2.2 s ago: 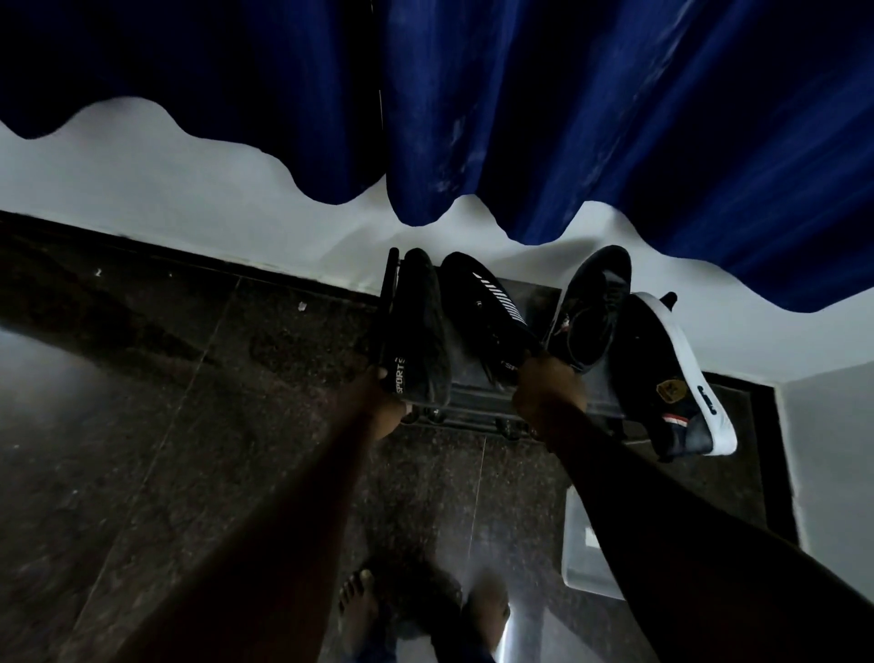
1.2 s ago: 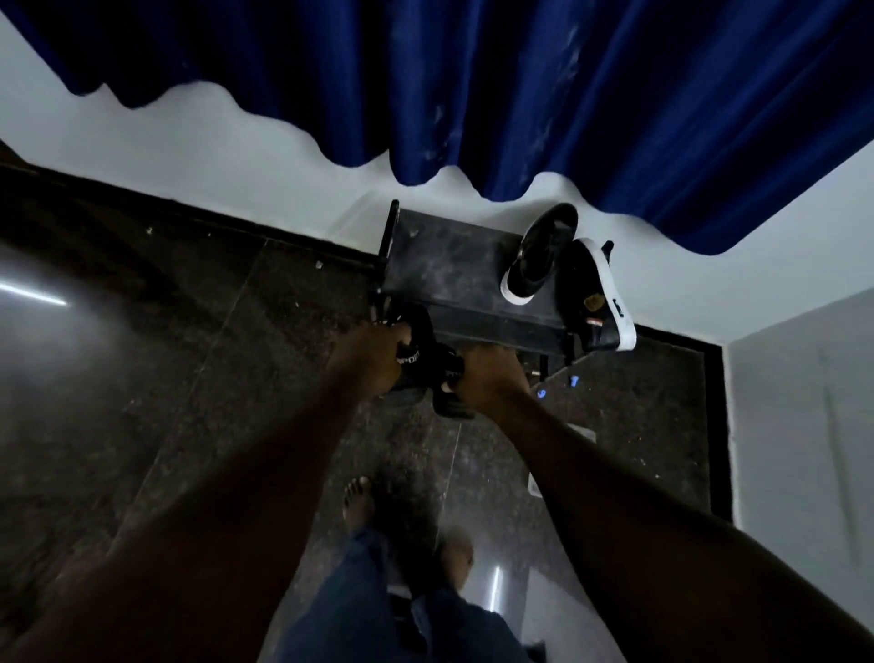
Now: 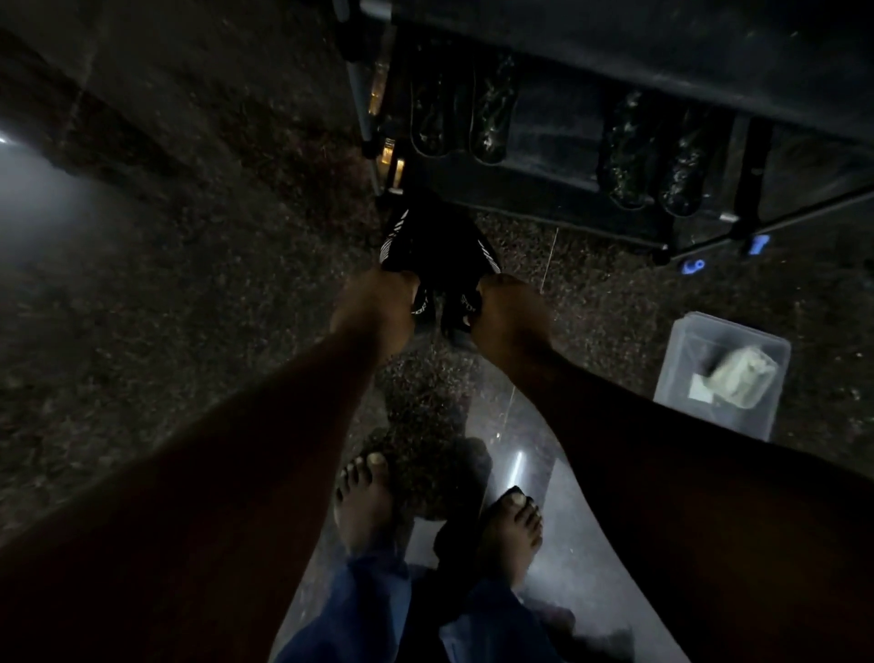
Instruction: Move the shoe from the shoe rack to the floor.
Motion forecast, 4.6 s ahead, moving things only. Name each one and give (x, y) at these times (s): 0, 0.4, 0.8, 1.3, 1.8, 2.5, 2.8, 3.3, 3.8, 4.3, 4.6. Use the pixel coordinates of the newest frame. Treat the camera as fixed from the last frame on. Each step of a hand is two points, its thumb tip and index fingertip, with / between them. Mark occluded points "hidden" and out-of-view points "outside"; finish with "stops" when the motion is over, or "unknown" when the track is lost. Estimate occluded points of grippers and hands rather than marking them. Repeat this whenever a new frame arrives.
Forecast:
left hand: (414, 318)/(410, 299) (385, 323)/(393, 312) (397, 309)/(396, 302) (400, 322)/(399, 300) (451, 300)/(474, 252) unknown
right hand: (474, 318)/(482, 294) (447, 332)/(455, 312) (442, 333)/(447, 326) (440, 323)/(445, 308) (525, 277)/(526, 273) unknown

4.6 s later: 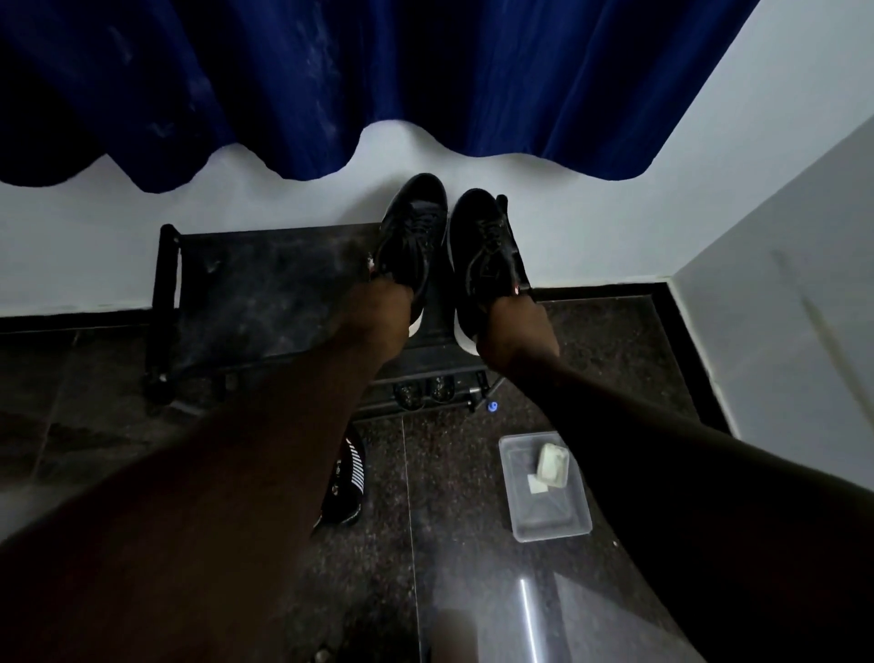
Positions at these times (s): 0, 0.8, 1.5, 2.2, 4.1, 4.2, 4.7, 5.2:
black sneaker with white sole: (411, 243) (438, 434) (389, 497) (391, 464) (390, 458) (390, 460) (396, 487) (405, 527)
black sneaker with white sole: (483, 262) (510, 464) (440, 502) (434, 460) hidden (431, 454) (432, 476) (440, 520)
left hand: (391, 314)/(395, 301) (402, 612)/(414, 587) (396, 569)/(397, 554) (396, 532)/(401, 523) (411, 529)/(404, 523) (412, 528)/(403, 522) (429, 569)/(415, 560) (457, 653)/(443, 632)
right hand: (487, 332)/(495, 317) (500, 625)/(493, 608) (452, 563)/(444, 544) (447, 523)/(444, 512) unknown

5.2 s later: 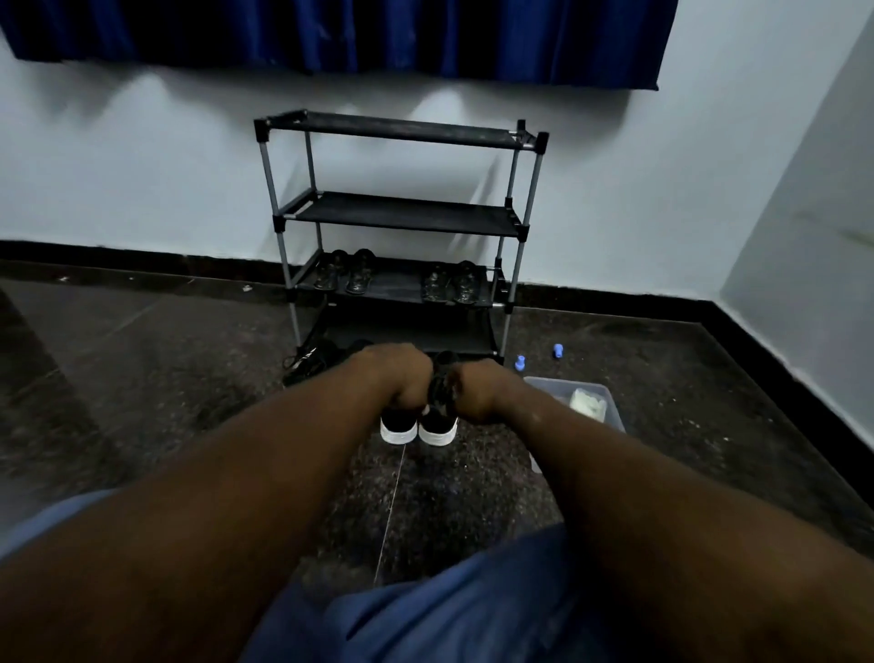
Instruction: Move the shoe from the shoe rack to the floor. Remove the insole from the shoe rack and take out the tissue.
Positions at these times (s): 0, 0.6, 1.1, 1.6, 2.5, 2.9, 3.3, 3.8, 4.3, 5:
dark mottled insole: (436, 282) (436, 282) (436, 282) (436, 282) (439, 293) (460, 354) (449, 425) (425, 481) (416, 498) (413, 499)
dark mottled insole: (466, 282) (466, 282) (466, 282) (466, 282) (464, 295) (474, 375) (483, 440) (469, 484) stops
left hand: (427, 414)/(416, 396) (424, 412)/(413, 398) (428, 392)/(427, 386) (442, 339)/(439, 320) (444, 314)/(438, 309) (447, 375)/(439, 373) (425, 467)/(422, 452) (390, 543)/(403, 538) (390, 561)/(403, 552) (389, 553)/(382, 553)
right hand: (445, 409)/(446, 394) (447, 416)/(457, 402) (447, 392)/(453, 396) (455, 333)/(461, 325) (463, 306)/(464, 317) (466, 394)/(465, 394) (490, 471)/(479, 466) (456, 526)/(449, 526) (458, 545)/(448, 537) (455, 535)/(455, 547)

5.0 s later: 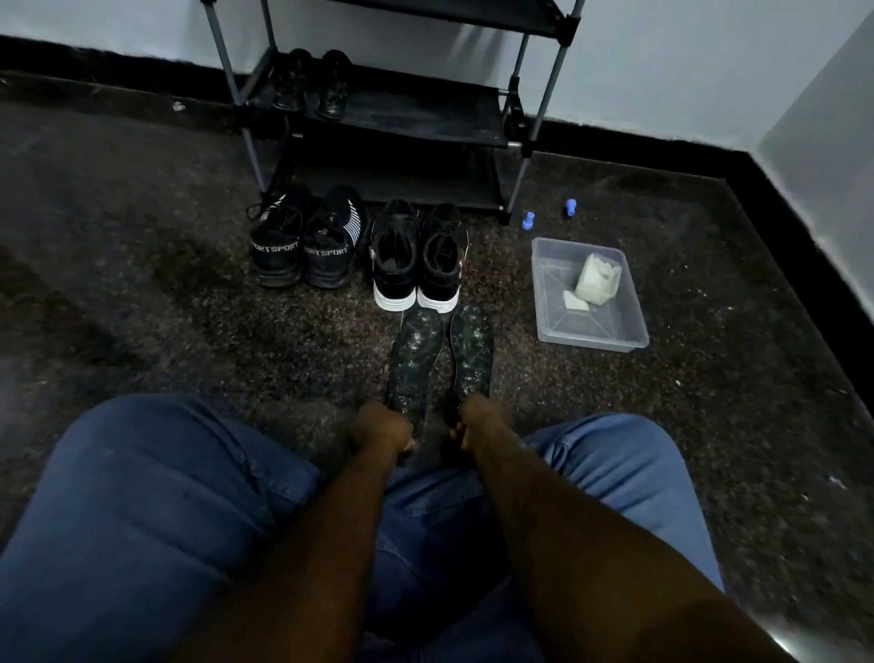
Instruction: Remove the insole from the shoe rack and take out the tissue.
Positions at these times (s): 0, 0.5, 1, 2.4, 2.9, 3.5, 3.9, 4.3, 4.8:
dark mottled insole: (291, 79) (291, 79) (291, 79) (292, 80) (282, 94) (284, 260) (278, 345) (290, 361) (290, 363)
dark mottled insole: (333, 83) (333, 83) (333, 83) (330, 85) (330, 92) (328, 245) (319, 346) (337, 353) (350, 357)
left hand: (396, 420)/(387, 418) (401, 402)/(389, 397) (281, 296)/(290, 297) (305, 120)/(304, 92) (285, 112)/(285, 106) (278, 292)/(255, 284) (277, 388)/(282, 378) (287, 417)/(294, 406) (287, 423)/(303, 412)
right hand: (462, 403)/(460, 413) (440, 403)/(435, 411) (350, 291)/(364, 303) (322, 129)/(330, 98) (312, 115)/(311, 119) (327, 298)/(342, 281) (332, 403)/(334, 390) (351, 411)/(350, 401) (362, 416)/(362, 415)

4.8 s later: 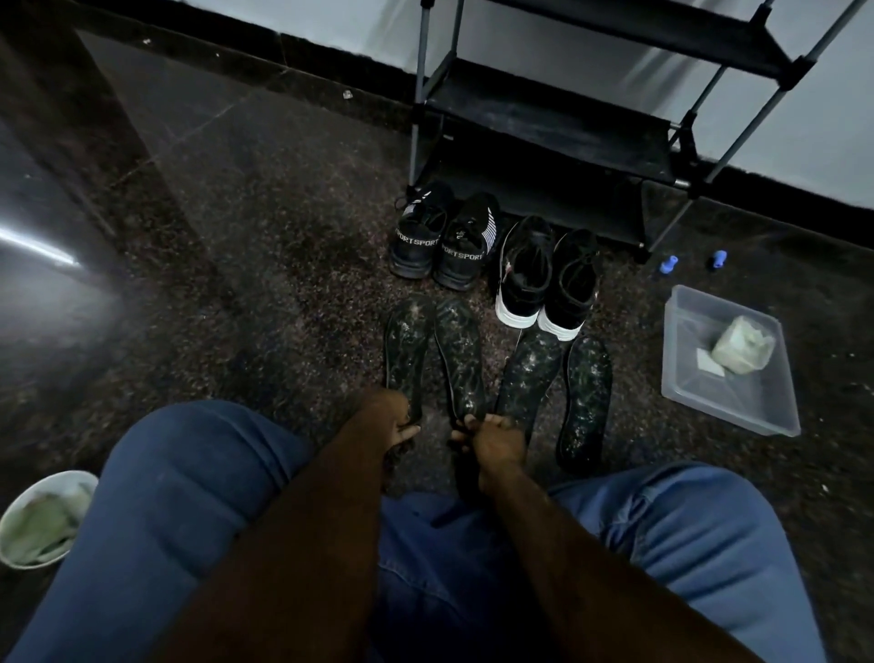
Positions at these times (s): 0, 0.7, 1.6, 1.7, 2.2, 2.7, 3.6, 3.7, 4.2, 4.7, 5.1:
dark mottled insole: (460, 361) (455, 360) (458, 336) stops
white tissue: hidden hidden hidden hidden hidden hidden hidden hidden hidden (701, 323) (616, 320)
tissue packet: (743, 344) (743, 344) (743, 344) (743, 344) (743, 344) (743, 344) (717, 361) stops
left hand: (396, 411)/(413, 404) (396, 413)/(367, 402) (437, 400)/(421, 371) (460, 401)/(448, 373) (564, 345)/(563, 321) (665, 353)/(669, 326) (666, 382)/(683, 370) (665, 382)/(685, 374) (666, 391)/(682, 373) (673, 296)/(674, 298) (606, 315)/(604, 305)
right hand: (466, 423)/(465, 423) (446, 430)/(468, 410) (459, 416)/(477, 405) (468, 409)/(483, 402) (577, 356)/(574, 349) (719, 333)/(718, 335) (714, 354)/(728, 357) (713, 349)/(730, 355) (753, 343)/(745, 350) (739, 326)/(720, 312) (657, 306)/(651, 301)

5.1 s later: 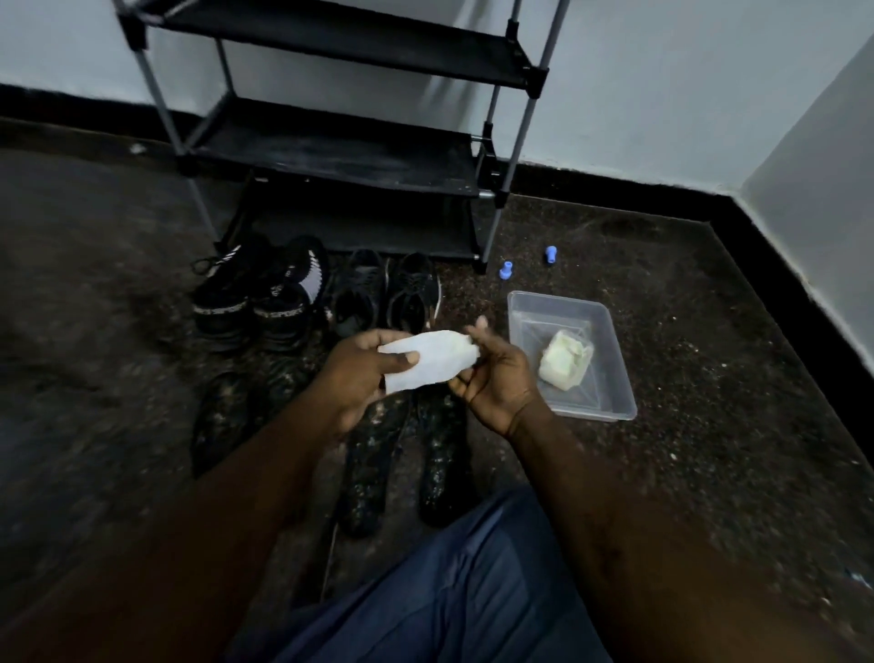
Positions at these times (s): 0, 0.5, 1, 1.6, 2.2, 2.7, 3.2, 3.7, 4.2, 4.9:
white tissue: (429, 360) (302, 489) (294, 495) (306, 489) (311, 479) (318, 477) (308, 469) (318, 492) (306, 498) (306, 486)
left hand: (416, 357)/(414, 346) (294, 467)/(295, 469) (270, 481)/(263, 453) (289, 481)/(285, 478) (295, 477)/(293, 459) (303, 487)/(293, 460) (275, 490)/(300, 452) (304, 478)/(302, 475) (293, 470)/(297, 468) (238, 422)/(232, 425)
right hand: (466, 335)/(458, 332) (328, 442)/(333, 421) (309, 488)/(332, 441) (322, 482)/(321, 482) (341, 453)/(342, 445) (343, 461)/(332, 447) (320, 490)/(345, 442) (316, 479)/(315, 472) (290, 484)/(283, 476) (301, 467)/(279, 472)

